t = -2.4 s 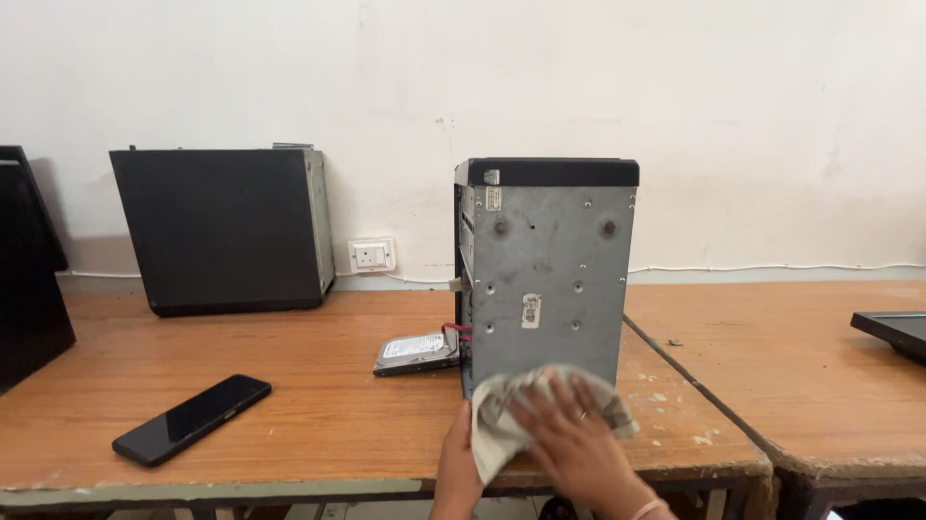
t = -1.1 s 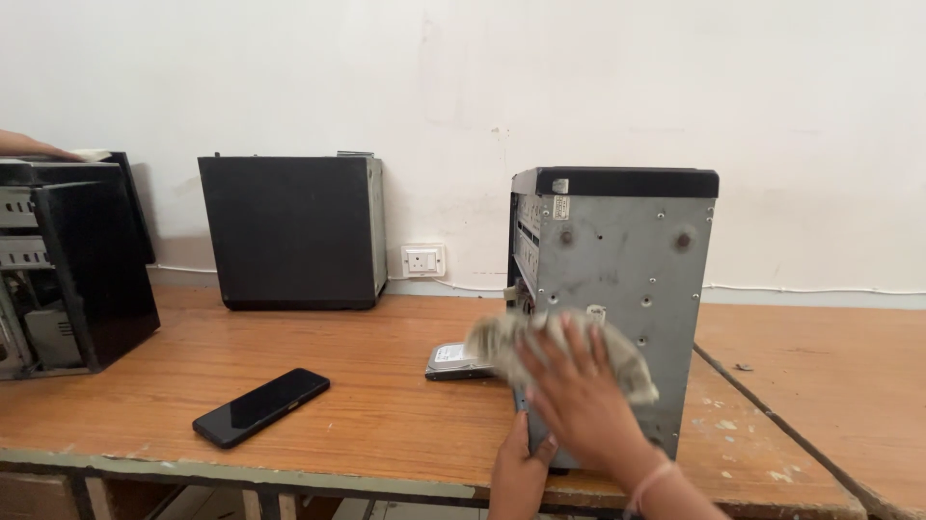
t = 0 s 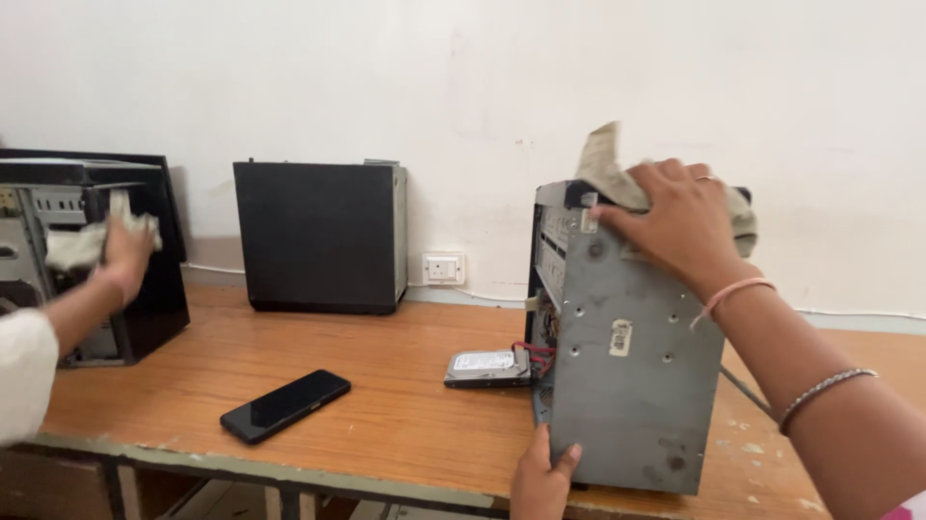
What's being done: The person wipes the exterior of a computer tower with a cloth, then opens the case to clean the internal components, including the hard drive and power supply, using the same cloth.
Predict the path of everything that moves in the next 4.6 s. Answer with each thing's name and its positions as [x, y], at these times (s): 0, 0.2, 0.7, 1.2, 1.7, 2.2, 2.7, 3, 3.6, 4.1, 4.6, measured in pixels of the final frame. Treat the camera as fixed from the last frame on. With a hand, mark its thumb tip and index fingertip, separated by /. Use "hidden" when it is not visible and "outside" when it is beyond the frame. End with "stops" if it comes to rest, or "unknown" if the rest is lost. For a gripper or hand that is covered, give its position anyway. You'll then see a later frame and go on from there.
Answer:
beige cleaning cloth: [637, 188] [600, 196] [602, 192] [603, 196] [556, 429] [649, 203] [614, 437] [715, 206] [607, 406] [585, 433] [667, 348]
left hand: [576, 449]/[546, 425] [575, 453]/[549, 428] [574, 456]/[548, 430] [577, 454]/[552, 430] [563, 458]/[556, 446] [572, 460]/[550, 429] [560, 448]/[555, 428] [582, 452]/[552, 429] [582, 460]/[556, 426] [576, 459]/[563, 426] [580, 461]/[556, 419]
right hand: [595, 215]/[635, 184] [576, 246]/[593, 188] [587, 243]/[611, 199] [590, 245]/[620, 200] [570, 461]/[552, 410] [627, 240]/[635, 200] [619, 480]/[585, 443] [670, 239]/[695, 188] [622, 431]/[593, 387] [582, 476]/[568, 430] [616, 380]/[641, 332]

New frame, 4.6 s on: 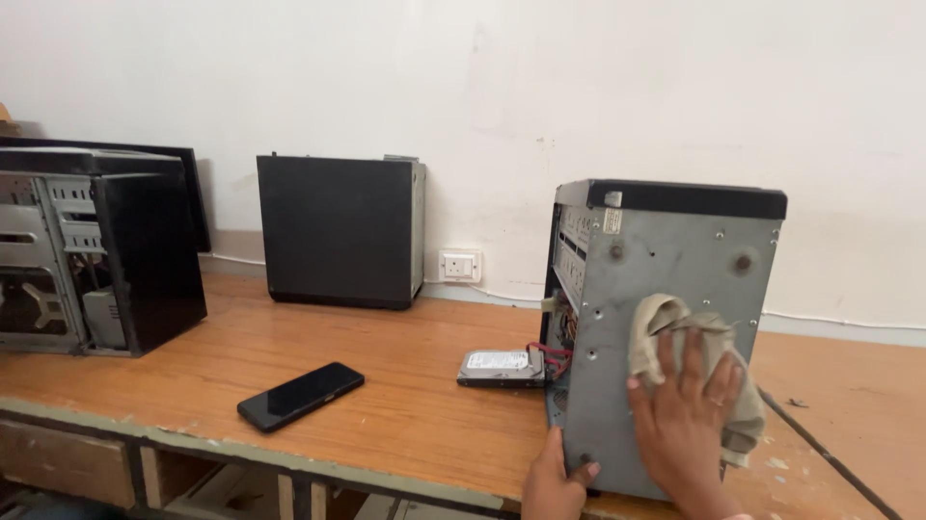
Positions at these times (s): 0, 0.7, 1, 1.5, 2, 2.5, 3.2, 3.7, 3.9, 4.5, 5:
beige cleaning cloth: [692, 354] [775, 448] [761, 411] [799, 439] [779, 436] [604, 415] [622, 413] [639, 399] [625, 396] [634, 439] [585, 454]
open grey computer tower with black and red trim: [658, 332] [670, 350] [678, 317] [656, 334] [645, 314] [650, 310] [653, 321] stops
silver hard drive: [501, 367] [501, 367] [501, 367] [502, 462] [558, 490] [558, 490] [567, 482] [583, 434] [597, 441] [608, 509] [597, 508]
left hand: [593, 465]/[570, 422] [640, 481]/[624, 442] [663, 518]/[665, 470] [614, 424]/[619, 393] [497, 396]/[479, 365] [501, 405]/[487, 372] outside/[597, 495] [586, 478]/[598, 432] [624, 499]/[611, 423] [611, 431]/[603, 416] [598, 482]/[594, 437]
right hand: [635, 384]/[664, 336] [699, 481]/[725, 443] [666, 455]/[733, 416] [760, 473]/[760, 454] [741, 440]/[757, 436] [626, 449]/[628, 434] [636, 436]/[643, 415] [656, 427]/[661, 403] [637, 427]/[640, 410] [732, 423]/[697, 413] [625, 513]/[647, 488]

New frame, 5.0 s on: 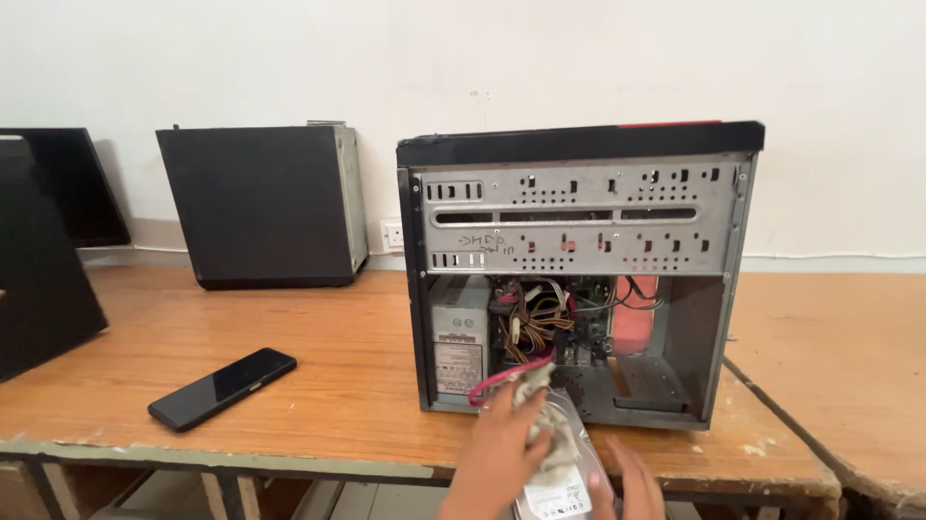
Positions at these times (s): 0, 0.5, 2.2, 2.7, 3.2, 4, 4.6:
beige cleaning cloth: [541, 416] [523, 389] [577, 438] [589, 442] [574, 405] [555, 405] [550, 406]
silver hard drive: [557, 469] hidden hidden hidden [564, 419] [527, 406] [538, 396]
left hand: [556, 443]/[550, 397] [539, 430]/[552, 401] [567, 477]/[575, 453] [580, 477]/[586, 454] [579, 438]/[587, 409] [559, 425]/[562, 394] [554, 414]/[562, 387]

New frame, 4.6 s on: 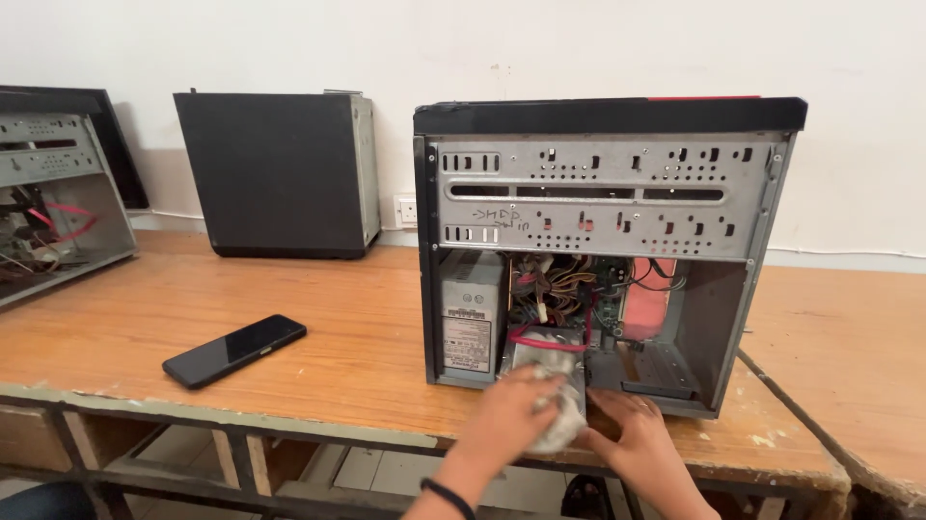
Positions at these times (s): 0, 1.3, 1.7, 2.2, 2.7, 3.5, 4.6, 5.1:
beige cleaning cloth: [556, 397] [561, 361] [527, 376] [537, 382] [545, 385] [546, 375] [549, 367] [538, 378]
left hand: [560, 406]/[569, 379] [571, 381]/[573, 358] [537, 388]/[541, 363] [548, 393]/[555, 366] [557, 404]/[564, 375] [558, 392]/[562, 366] [558, 379]/[562, 356] [545, 391]/[550, 365]
right hand: [586, 436]/[594, 391] [565, 433]/[580, 399] [559, 439]/[575, 395] [578, 430]/[589, 387] [585, 428]/[583, 385] [568, 449]/[582, 405] [571, 432]/[589, 389] [573, 440]/[586, 391]

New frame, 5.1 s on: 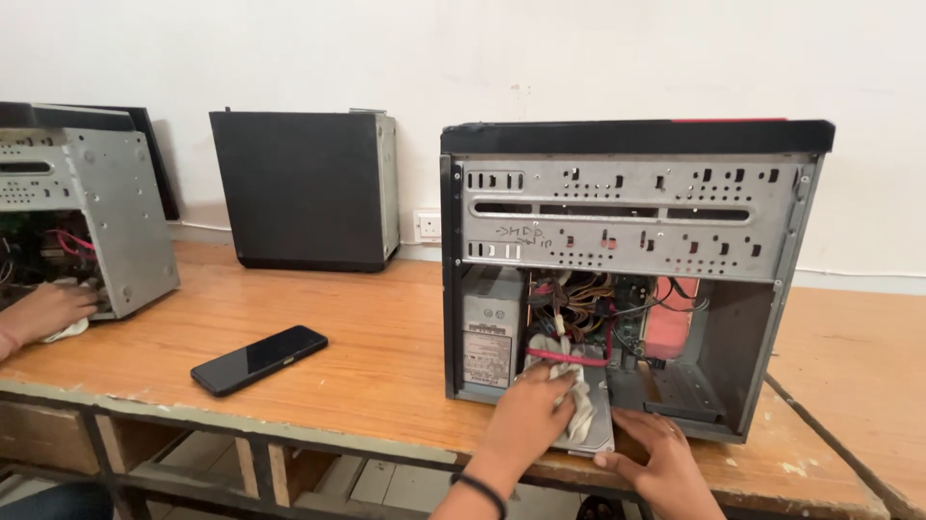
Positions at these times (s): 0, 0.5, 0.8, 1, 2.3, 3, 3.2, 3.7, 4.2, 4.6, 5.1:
beige cleaning cloth: [567, 393] [575, 405] [625, 388] [614, 408] [573, 397] [575, 374] [608, 369] [579, 373] [574, 396] [620, 392] [595, 375]
left hand: [574, 406]/[580, 381] [589, 425]/[594, 396] [629, 406]/[630, 384] [613, 429]/[620, 401] [586, 415]/[594, 392] [580, 388]/[586, 374] [611, 380]/[613, 374] [583, 384]/[588, 368] [584, 417]/[592, 391] [620, 408]/[623, 383] [598, 389]/[601, 369]
right hand: [601, 458]/[615, 409] [617, 460]/[627, 413] [614, 461]/[628, 431] [635, 457]/[632, 413] [624, 448]/[632, 409] [612, 447]/[628, 408] [611, 449]/[627, 413] [612, 450]/[627, 408] [619, 446]/[629, 402] [622, 452]/[629, 424] [614, 451]/[634, 408]

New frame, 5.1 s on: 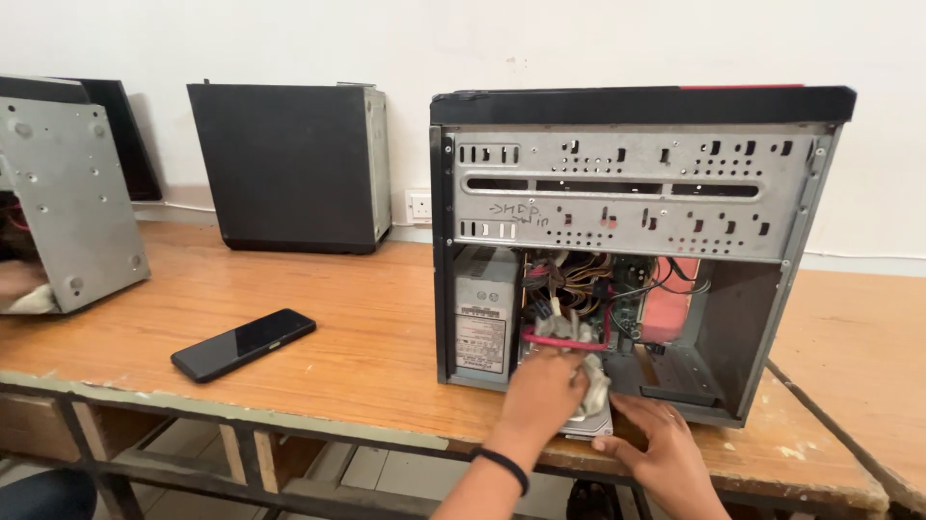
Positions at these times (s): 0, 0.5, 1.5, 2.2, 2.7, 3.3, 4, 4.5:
beige cleaning cloth: [579, 364] [556, 375] [609, 372] [609, 389] [595, 354] [580, 359] [600, 363] [551, 374]
left hand: [582, 379]/[586, 358] [564, 390]/[571, 366] [615, 390]/[617, 368] [608, 406]/[613, 377] [600, 362]/[602, 348] [582, 376]/[586, 364] [611, 387]/[610, 372] [557, 384]/[564, 361]
right hand: [598, 441]/[619, 397] [594, 440]/[613, 394] [604, 441]/[625, 423] [609, 448]/[617, 414] [600, 444]/[619, 400] [596, 449]/[615, 403] [598, 446]/[619, 407] [593, 445]/[609, 395]

